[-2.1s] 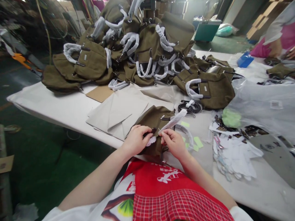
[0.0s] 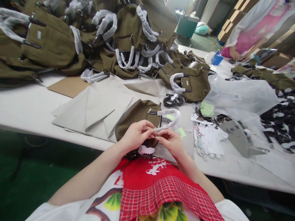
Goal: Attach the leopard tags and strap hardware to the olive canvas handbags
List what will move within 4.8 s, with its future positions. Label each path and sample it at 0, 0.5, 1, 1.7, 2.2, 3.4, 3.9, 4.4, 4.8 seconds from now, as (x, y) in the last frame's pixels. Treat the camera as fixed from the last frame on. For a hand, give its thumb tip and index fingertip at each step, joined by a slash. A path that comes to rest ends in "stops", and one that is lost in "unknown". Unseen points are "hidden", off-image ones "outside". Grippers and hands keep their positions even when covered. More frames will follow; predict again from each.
olive canvas handbag: (137, 122) (137, 121) (137, 120) (138, 119) (137, 121) (135, 135) (131, 128) (136, 129) (139, 129)
left hand: (155, 131)/(154, 130) (156, 137)/(159, 140) (156, 137)/(156, 141) (156, 134)/(155, 137) (158, 138)/(148, 132) (123, 117)/(113, 98) unknown
right hand: (156, 139)/(158, 136) (158, 139)/(159, 136) (159, 139)/(160, 138) (160, 140)/(158, 136) (162, 136)/(158, 133) (134, 102)/(131, 96) (153, 134)/(152, 131) (205, 114)/(205, 114) (209, 112)/(210, 113)

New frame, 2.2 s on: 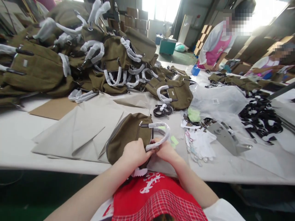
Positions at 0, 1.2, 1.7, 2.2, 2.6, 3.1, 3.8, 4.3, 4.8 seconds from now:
olive canvas handbag: (129, 136) (126, 152) (122, 145) (128, 144) (132, 144) (128, 145) stops
coiled black strap: (137, 172) hidden hidden hidden hidden (101, 138) stops
leopard tag with braided cord: hidden hidden hidden hidden (192, 119) (182, 122) (158, 142) (152, 147) (156, 156)
left hand: (151, 150)/(140, 146) (112, 136)/(101, 118) unknown
right hand: (155, 148)/(151, 146) (120, 120)/(117, 116) (143, 147)/(142, 145) (192, 120)/(193, 120) (195, 118)/(196, 118) (189, 115)/(185, 117) (171, 127)/(166, 131) (164, 139)/(163, 140) (160, 142)/(161, 147)

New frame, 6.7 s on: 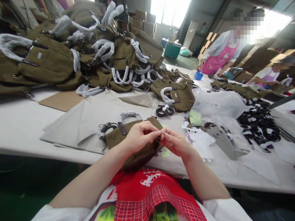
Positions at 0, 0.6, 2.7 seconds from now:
olive canvas handbag: (131, 142) (136, 144) (139, 146)
left hand: (161, 133)/(160, 136) (144, 115)/(145, 117) (149, 121)/(148, 122)
right hand: (165, 135)/(163, 138) (157, 129)/(157, 133) (149, 122)/(148, 124)

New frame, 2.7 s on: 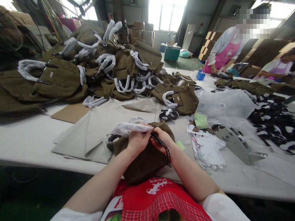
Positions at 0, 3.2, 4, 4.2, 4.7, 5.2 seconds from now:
olive canvas handbag: (179, 99) (141, 151) (142, 151) (148, 149) (149, 142) (146, 141)
left hand: (151, 129)/(151, 130) (152, 138)/(152, 136) (138, 145)/(140, 143) (134, 135)/(133, 136) (136, 137)/(135, 138) (134, 143)/(136, 141)
right hand: (152, 129)/(151, 131) (144, 187)/(138, 181) (148, 154)/(148, 159) (144, 160)/(144, 164) (136, 155)/(135, 160) (144, 146)/(145, 150)

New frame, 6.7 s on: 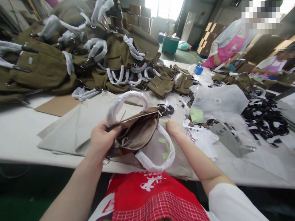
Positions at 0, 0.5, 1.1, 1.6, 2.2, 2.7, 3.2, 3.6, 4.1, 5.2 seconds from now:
olive canvas handbag: (137, 131) (145, 133) (147, 132) (145, 133) (141, 139) (141, 142) (130, 139) (134, 139) stops
small light green label: (153, 129) (140, 131) hidden hidden hidden hidden hidden hidden hidden hidden
thin white tag string: hidden hidden hidden hidden hidden hidden hidden hidden (187, 124) (156, 132)
left hand: (122, 126)/(118, 123) (134, 126)/(132, 124) (134, 126)/(133, 124) (135, 126)/(132, 124) (147, 150)/(147, 127) (135, 144)/(138, 143) (159, 145)/(153, 149) (161, 144)/(156, 150) (164, 147)/(163, 147) (152, 141)/(149, 148)
right hand: (168, 124)/(166, 126) (148, 131)/(144, 130) (139, 131)/(139, 131) (135, 141)/(136, 144) (137, 145)/(137, 149) (142, 141)/(141, 140) (150, 134)/(146, 133) (183, 128)/(186, 131) (183, 125)/(183, 131) (169, 133)/(166, 126)

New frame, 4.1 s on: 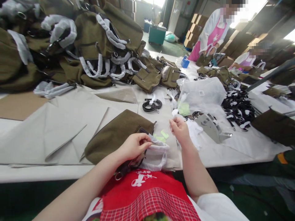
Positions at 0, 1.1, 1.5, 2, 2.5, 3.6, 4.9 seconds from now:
olive canvas handbag: (119, 138) (119, 140) (121, 139) (120, 136) (118, 133) (116, 133) (118, 130)
thin white tag string: (174, 118) (142, 130) (151, 128) (140, 152) (136, 145) (135, 140) (137, 138)
left hand: (152, 143)/(151, 144) (137, 140)/(134, 147) (143, 160)/(141, 159) (131, 148)/(136, 145) (130, 146)/(136, 141) (135, 137)/(132, 141) (136, 139)/(135, 144)
right hand: (170, 120)/(170, 125) (155, 129)/(152, 122) (158, 122)/(153, 123) (150, 148)/(144, 151) (139, 146)/(142, 149) (141, 142)/(147, 152) (138, 143)/(139, 149)

